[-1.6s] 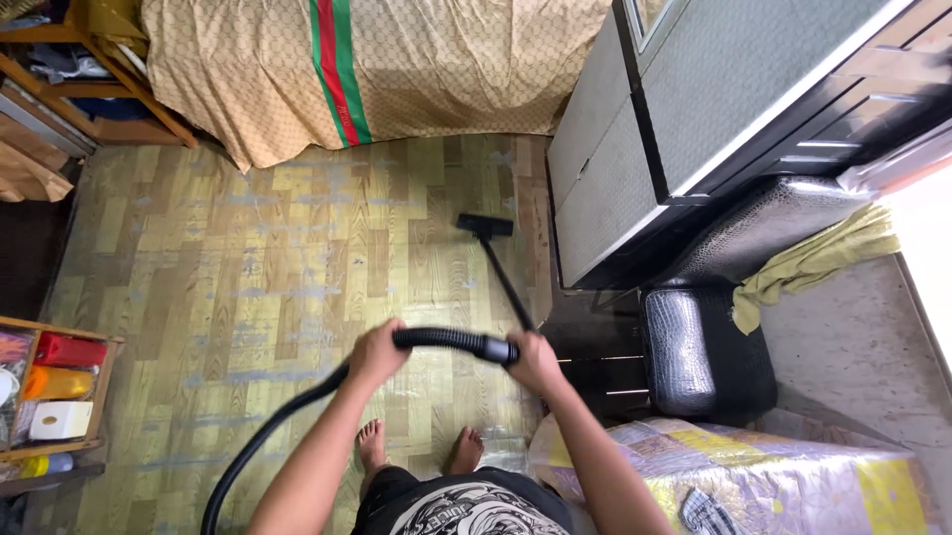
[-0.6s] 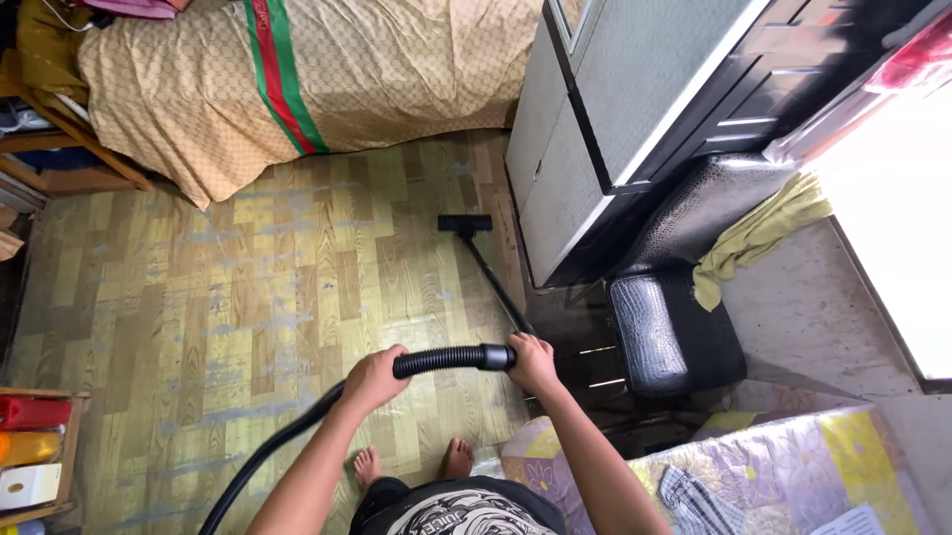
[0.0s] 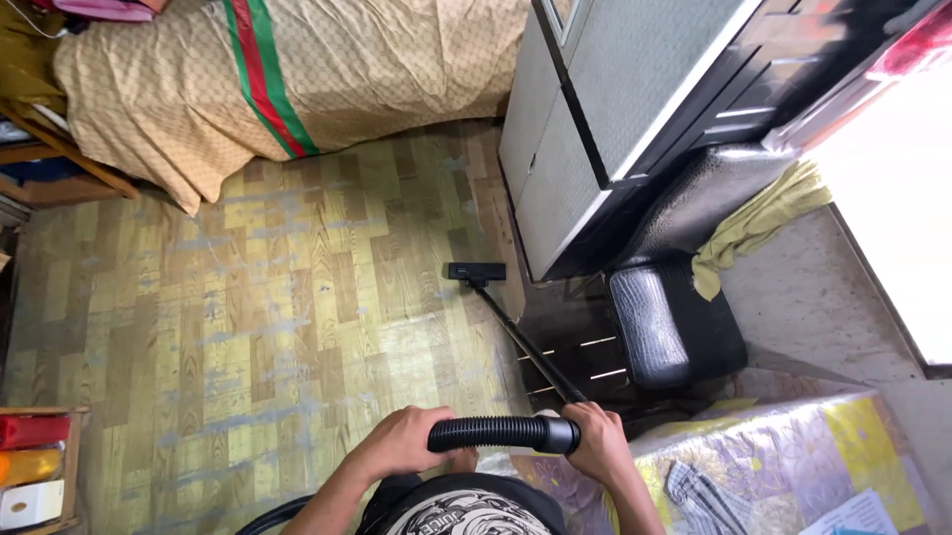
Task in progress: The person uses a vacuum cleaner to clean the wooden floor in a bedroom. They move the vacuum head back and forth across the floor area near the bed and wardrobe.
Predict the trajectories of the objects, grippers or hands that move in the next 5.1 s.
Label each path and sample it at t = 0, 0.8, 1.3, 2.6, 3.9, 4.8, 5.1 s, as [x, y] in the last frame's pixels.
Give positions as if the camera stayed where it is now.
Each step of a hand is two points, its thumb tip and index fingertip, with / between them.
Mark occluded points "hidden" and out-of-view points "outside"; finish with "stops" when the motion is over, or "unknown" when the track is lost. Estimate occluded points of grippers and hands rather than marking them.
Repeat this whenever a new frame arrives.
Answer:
black vacuum cleaner wand with hose and floor head: [553, 434] [513, 365] [518, 336] [510, 319] [465, 343] [432, 344] [434, 309]
left hand: [450, 455]/[449, 439] [413, 385]/[416, 363] [430, 365]/[432, 348] [453, 367]/[448, 359] [376, 386]/[371, 366] [359, 384]/[356, 371] [373, 343]/[365, 339]
right hand: [570, 443]/[565, 429] [541, 384]/[530, 360] [539, 345]/[532, 330] [526, 325]/[522, 310] [490, 351]/[481, 334] [468, 349]/[454, 335] [451, 317]/[449, 299]

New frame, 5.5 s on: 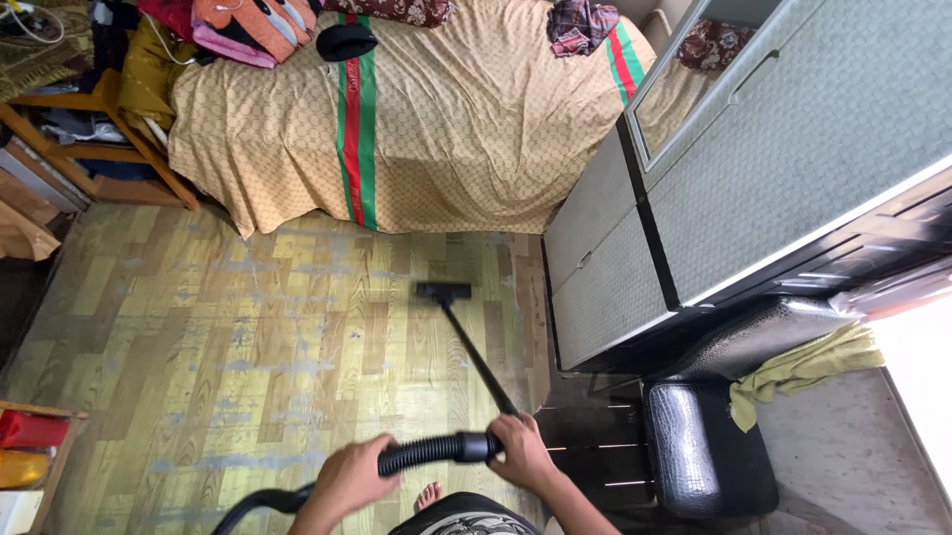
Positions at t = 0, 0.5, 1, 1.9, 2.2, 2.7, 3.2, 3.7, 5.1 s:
black vacuum cleaner wand with hose and floor head: [473, 446] [478, 415] [475, 499] [458, 519] [452, 410] [398, 459] [390, 375] [344, 459] [354, 426]
left hand: [391, 482]/[394, 459] [414, 435]/[412, 429] outside/[394, 512] outside [405, 468]/[392, 442] [315, 513]/[309, 495] [328, 422]/[321, 416] [245, 502]/[249, 479] [279, 466]/[272, 464]
right hand: [492, 458]/[491, 440] [496, 421]/[487, 405] [498, 507]/[490, 491] [478, 534]/[470, 508] [470, 417]/[469, 396] [420, 467]/[419, 450] [421, 380]/[411, 364] [376, 468]/[371, 452] [373, 431]/[376, 424]

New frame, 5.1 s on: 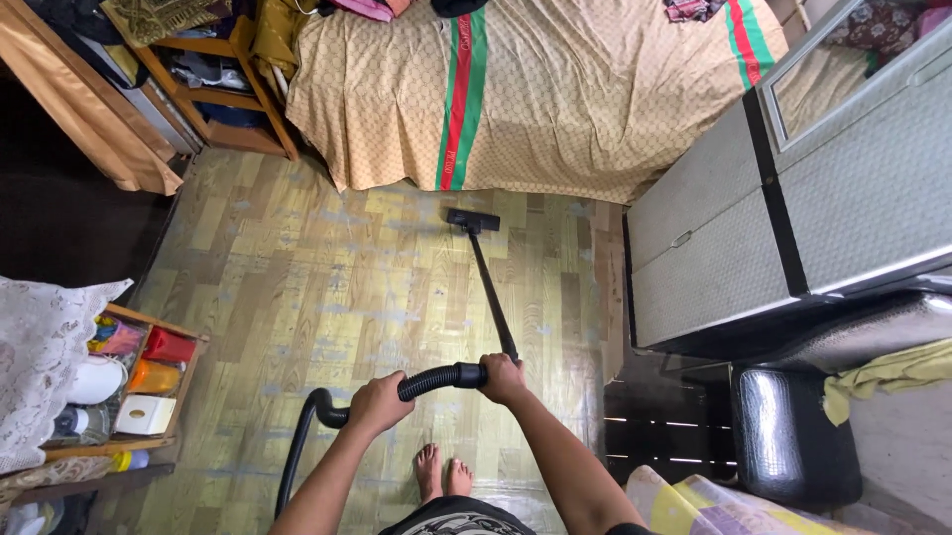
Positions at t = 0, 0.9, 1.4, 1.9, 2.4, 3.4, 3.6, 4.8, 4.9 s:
black vacuum cleaner wand with hose and floor head: [469, 374] [457, 381] [439, 472] [425, 369] [354, 439] [305, 437] [317, 417] [355, 387] [345, 390]
left hand: [410, 402]/[404, 399] [398, 415]/[389, 408] [354, 513]/[351, 493] [360, 409]/[354, 399] [267, 490]/[264, 465] [204, 485]/[208, 457] [231, 461]/[228, 438] [280, 432]/[274, 418] [269, 435]/[262, 420]
right hand: [480, 381]/[482, 375] [468, 390]/[470, 376] [460, 490]/[459, 472] [445, 377]/[448, 360] [388, 451]/[385, 437] [330, 456]/[331, 440] [345, 436]/[347, 417] [380, 400]/[380, 376] [369, 404]/[369, 381]

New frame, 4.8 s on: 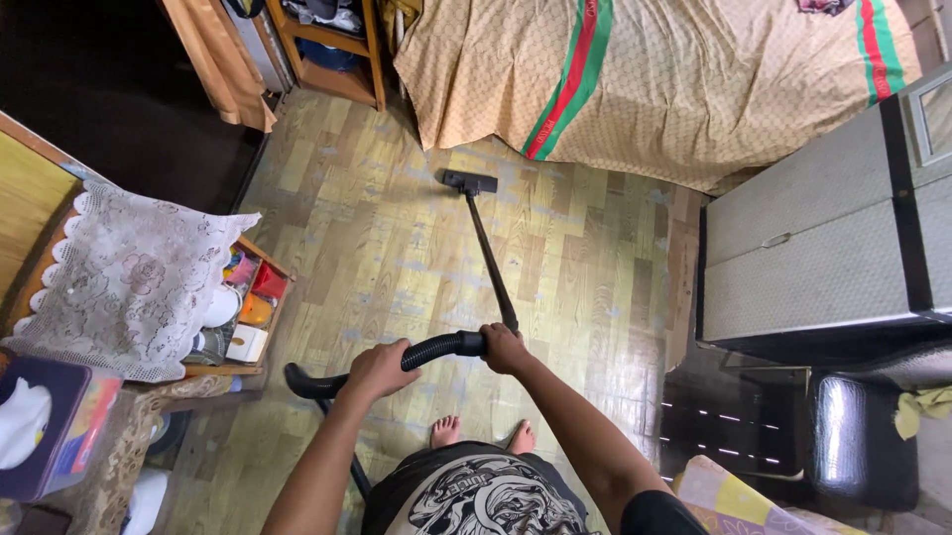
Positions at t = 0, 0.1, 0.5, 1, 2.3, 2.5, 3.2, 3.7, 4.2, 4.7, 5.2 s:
black vacuum cleaner wand with hose and floor head: [470, 343] [463, 345] [400, 410] [450, 317] [514, 412] [516, 409] [551, 449] [542, 366] [566, 419] [560, 397] [563, 364]
left hand: [419, 375]/[408, 361] [411, 376]/[399, 361] [321, 421]/[313, 394] [386, 326]/[381, 320] [458, 413]/[457, 398] [452, 407]/[462, 393] [503, 447]/[493, 443] [503, 366]/[501, 360] [512, 410]/[527, 391] [512, 395]/[520, 379] [526, 362]/[530, 346]
right hand: [480, 358]/[480, 336] [472, 361]/[472, 339] [414, 442]/[413, 414] [458, 334]/[461, 314] [534, 430]/[540, 415] [538, 431]/[542, 415] [570, 467]/[567, 440] [545, 391]/[549, 364] [584, 428]/[584, 419] [577, 415]/[575, 397] [571, 381]/[570, 362]

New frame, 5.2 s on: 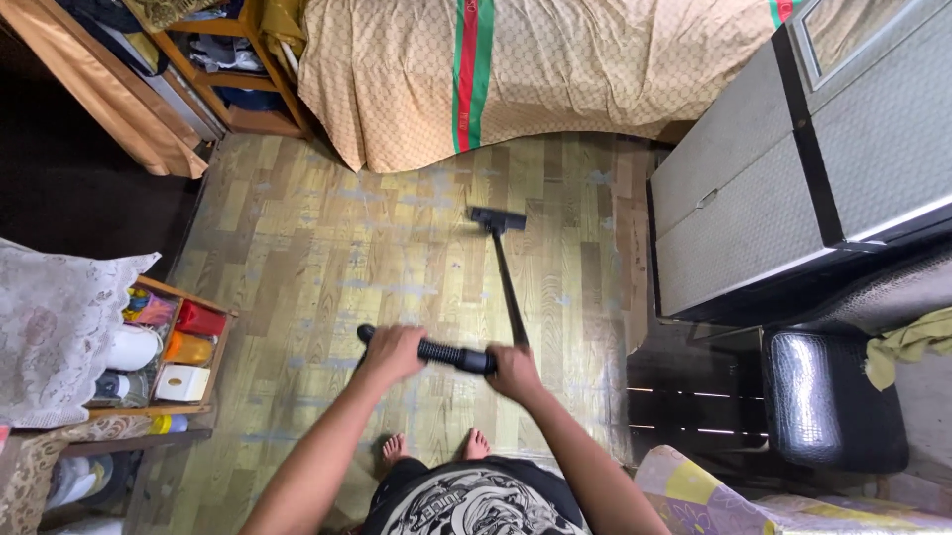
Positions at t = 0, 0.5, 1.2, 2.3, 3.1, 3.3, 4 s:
black vacuum cleaner wand with hose and floor head: [472, 360] [506, 411] [487, 355] [458, 346] [513, 346] [532, 338] [554, 338]
left hand: [421, 362]/[425, 345] [445, 419]/[445, 404] [434, 364]/[433, 353] [465, 371]/[448, 348] [484, 354]/[499, 340] [505, 356]/[514, 332] [458, 356]/[453, 326]
right hand: [490, 376]/[488, 357] [537, 422]/[523, 407] [505, 369]/[504, 356] [484, 345]/[484, 329] [520, 359]/[519, 349] [534, 354]/[532, 339] [576, 351]/[573, 339]

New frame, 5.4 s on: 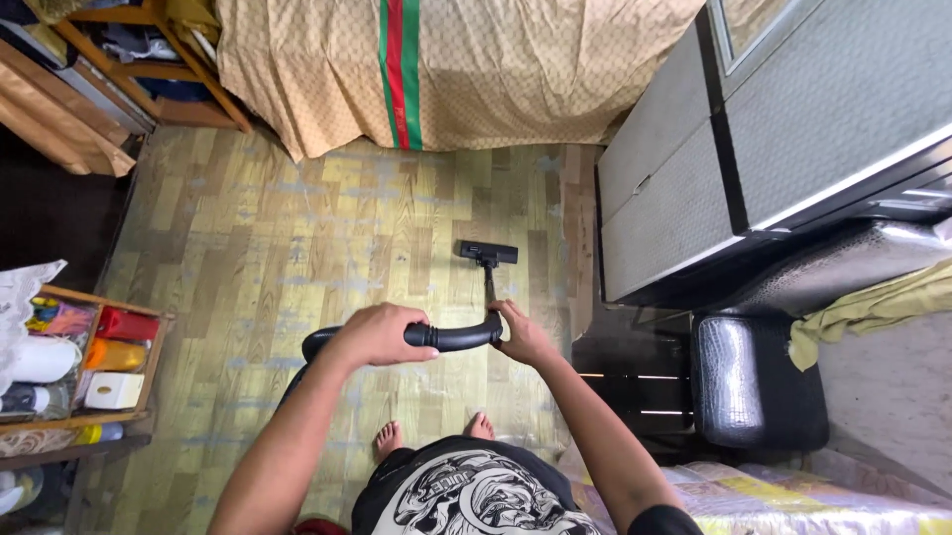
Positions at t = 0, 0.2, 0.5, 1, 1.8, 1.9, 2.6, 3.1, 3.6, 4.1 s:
black vacuum cleaner wand with hose and floor head: [458, 337] [448, 331] [425, 308] [456, 284] [471, 295] [459, 295] [467, 354] [476, 338] [496, 332] [527, 367]
left hand: [433, 357]/[426, 336] [420, 347]/[421, 320] [427, 313]/[448, 295] [469, 283]/[485, 283] [442, 315]/[455, 291] [420, 319]/[428, 309] [439, 383]/[440, 365] [466, 369]/[460, 353] [504, 360]/[494, 358] [521, 350]/[531, 359]
right hand: [492, 343]/[486, 308] [474, 333]/[471, 313] [459, 322]/[465, 309] [474, 316]/[476, 287] [477, 303]/[482, 302] [479, 306]/[486, 301] [482, 325]/[487, 329] [491, 297]/[493, 304] [491, 302]/[501, 299] [539, 347]/[552, 336]

